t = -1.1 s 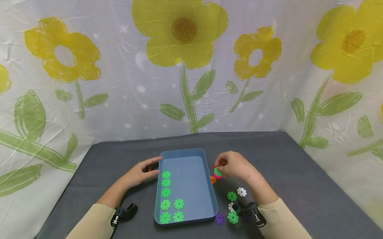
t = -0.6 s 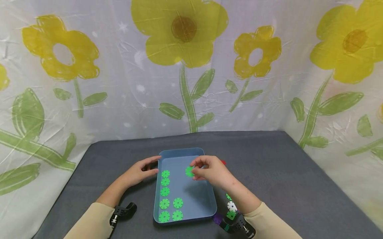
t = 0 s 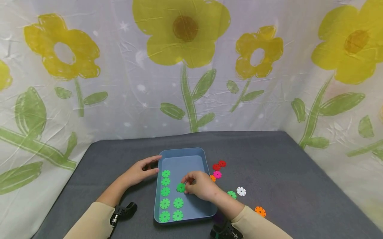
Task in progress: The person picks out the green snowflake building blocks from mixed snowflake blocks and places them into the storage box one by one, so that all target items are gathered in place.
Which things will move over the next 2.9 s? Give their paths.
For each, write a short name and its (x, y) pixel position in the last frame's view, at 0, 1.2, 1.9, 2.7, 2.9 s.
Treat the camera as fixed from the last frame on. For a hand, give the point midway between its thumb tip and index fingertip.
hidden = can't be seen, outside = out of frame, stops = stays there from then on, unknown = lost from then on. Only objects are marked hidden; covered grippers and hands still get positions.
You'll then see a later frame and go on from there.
green snowflake block: (232, 195) (232, 195) (226, 185) (222, 176) (217, 172)
right hand: (180, 184) (206, 169) (223, 184) (222, 179) (217, 175)

